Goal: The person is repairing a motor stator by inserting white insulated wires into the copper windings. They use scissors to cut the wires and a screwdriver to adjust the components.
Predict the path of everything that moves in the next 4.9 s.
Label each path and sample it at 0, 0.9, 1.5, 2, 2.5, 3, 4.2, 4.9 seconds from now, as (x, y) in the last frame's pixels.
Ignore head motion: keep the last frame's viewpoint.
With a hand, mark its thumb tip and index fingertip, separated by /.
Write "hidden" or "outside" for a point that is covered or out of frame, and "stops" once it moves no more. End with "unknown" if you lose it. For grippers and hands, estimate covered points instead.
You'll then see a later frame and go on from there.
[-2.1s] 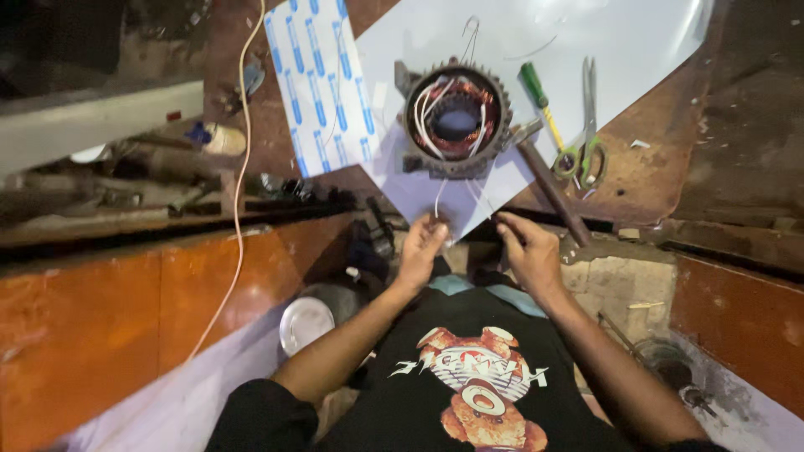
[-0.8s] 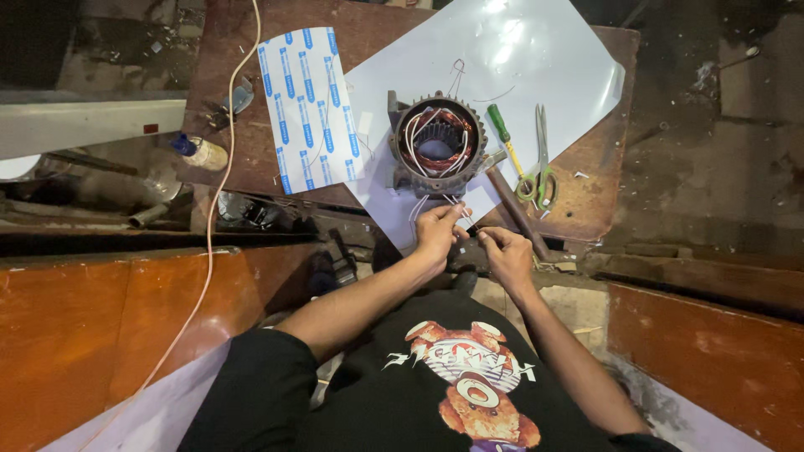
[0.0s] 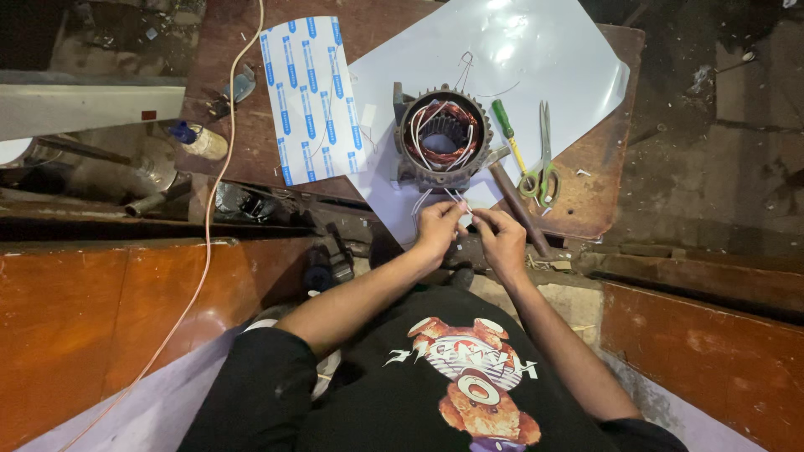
white insulated wire pair: (459, 200) (467, 210) (466, 204) (467, 210) (473, 209) (474, 213) (470, 218) (468, 192)
left hand: (464, 205)/(468, 209) (459, 215)/(469, 204) (451, 218)/(472, 194) (460, 211)/(472, 195) (453, 220)/(470, 208) (465, 216)/(469, 211) (448, 219)/(467, 211) (468, 196)/(473, 202)

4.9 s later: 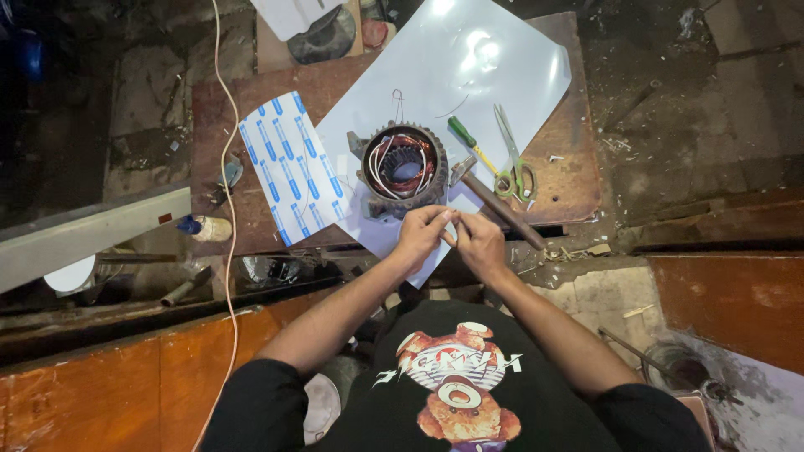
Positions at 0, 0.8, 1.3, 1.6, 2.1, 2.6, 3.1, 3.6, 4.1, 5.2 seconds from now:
green-handled scissors: (514, 156) (514, 156) (514, 156) (514, 156) (514, 156) (514, 156) (514, 156) (514, 156) (520, 149) (496, 225)
white insulated wire pair: (450, 208) (455, 216) (450, 213) (451, 214) (453, 214) (451, 207) (455, 218) (452, 221) (448, 217) (467, 208)
left hand: (450, 212)/(459, 216) (451, 223)/(454, 222) (444, 216)/(452, 217) (445, 217)/(454, 220) (449, 225)/(454, 228) (447, 215)/(456, 214) (444, 238)/(457, 218) (462, 228)/(461, 223) (456, 255)/(444, 244) (485, 232)/(484, 223)
right hand: (457, 220)/(457, 216) (477, 215)/(476, 210) (462, 235)/(462, 230) (466, 233)/(466, 227) (478, 217)/(475, 202) (451, 226)/(455, 206) (457, 233)/(458, 205) (493, 213)/(500, 190) (514, 182)/(532, 164) (527, 253)/(505, 217)

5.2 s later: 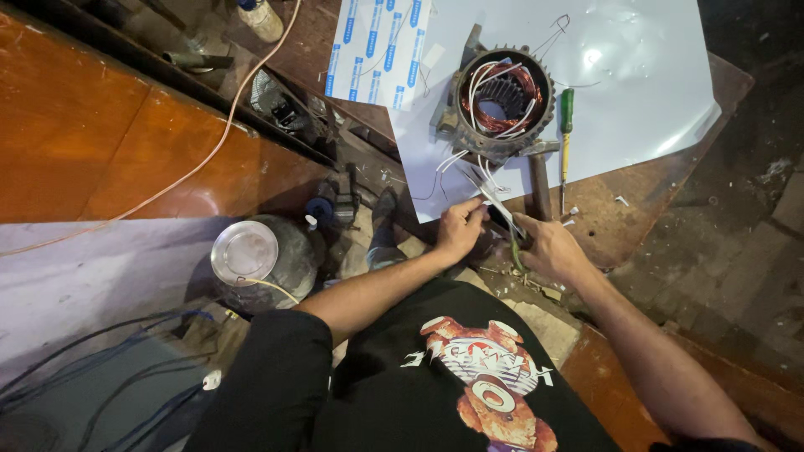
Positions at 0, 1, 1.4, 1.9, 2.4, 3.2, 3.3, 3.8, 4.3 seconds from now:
green-handled scissors: (502, 212) (621, 201) (589, 199) stops
white insulated wire pair: (485, 176) (495, 165) (474, 164) (466, 166) (463, 169) (464, 163) (464, 165) (465, 166) (457, 154)
left hand: (483, 209)/(487, 200) (609, 185)/(609, 157) (458, 166)/(470, 154) (455, 160)/(465, 158) (456, 160)/(458, 161) (461, 162)/(470, 155) (460, 164)/(469, 156) (456, 162)/(469, 156) (387, 137)/(387, 125)
right hand: (511, 256)/(514, 210) (597, 220)/(599, 201) (497, 172)/(499, 158) (479, 176)/(475, 166) (469, 175)/(468, 172) (453, 176)/(478, 157) (453, 178)/(475, 161) (477, 169)/(468, 172) (452, 198)/(449, 191)

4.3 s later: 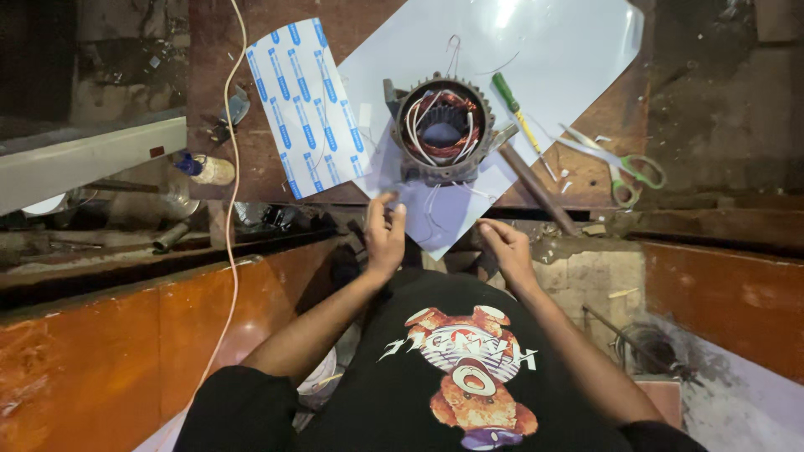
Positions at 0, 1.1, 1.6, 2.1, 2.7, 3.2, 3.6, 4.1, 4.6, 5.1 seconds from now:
green-handled scissors: (612, 159) (612, 159) (612, 159) (612, 159) (612, 159) (612, 159) (596, 141) (561, 265) (472, 205) (471, 203)
white insulated wire pair: (431, 201) (429, 203) (428, 197) (427, 198) (436, 200) (433, 191) (425, 183) stops
left hand: (400, 208)/(395, 197) (421, 214)/(419, 207) (424, 226)/(429, 220) (433, 217)/(439, 216) (437, 221)/(443, 222) (441, 225)/(436, 222) (437, 206)/(434, 204) (442, 200)/(436, 200) (442, 204)/(440, 201) (446, 207)/(442, 204)
right hand: (481, 226)/(476, 220) (435, 231)/(437, 227) (449, 232)/(451, 227) (434, 226)/(432, 219) (440, 232)/(439, 224) (485, 229)/(485, 220) (622, 166)/(626, 136) (553, 277)/(552, 231) (464, 253)/(471, 205) (463, 254)/(474, 203)

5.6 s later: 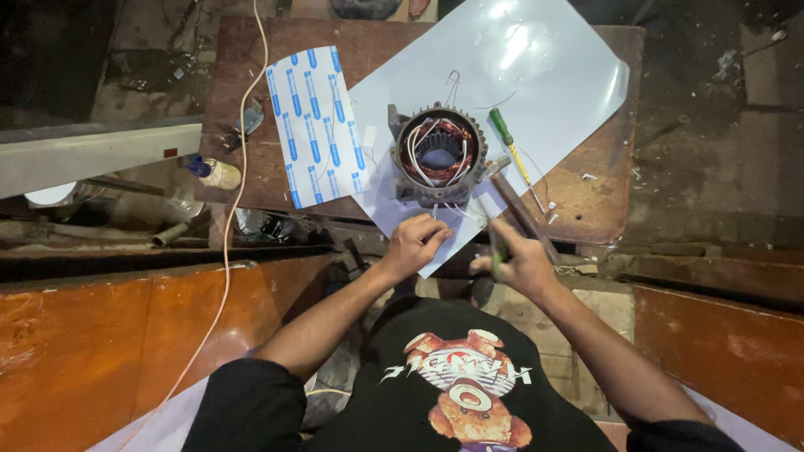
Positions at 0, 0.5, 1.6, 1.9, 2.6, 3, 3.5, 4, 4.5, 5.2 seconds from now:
green-handled scissors: (492, 239) (566, 174) (570, 185) stops
left hand: (448, 233)/(444, 232) (446, 227)/(441, 227) (421, 238)/(416, 220) (428, 219)/(433, 231) (433, 213)/(435, 210) (435, 214)/(437, 213) (433, 214)/(437, 214) (434, 213)/(437, 210) (436, 212)/(440, 210) (436, 207)/(438, 204)
right hand: (473, 266)/(491, 218) (563, 210)/(570, 188) (438, 236)/(441, 223) (457, 223)/(456, 222) (439, 231)/(436, 228) (420, 238)/(433, 215) (429, 235)/(427, 224) (431, 231)/(438, 233) (427, 229)/(435, 221) (436, 234)/(434, 234)

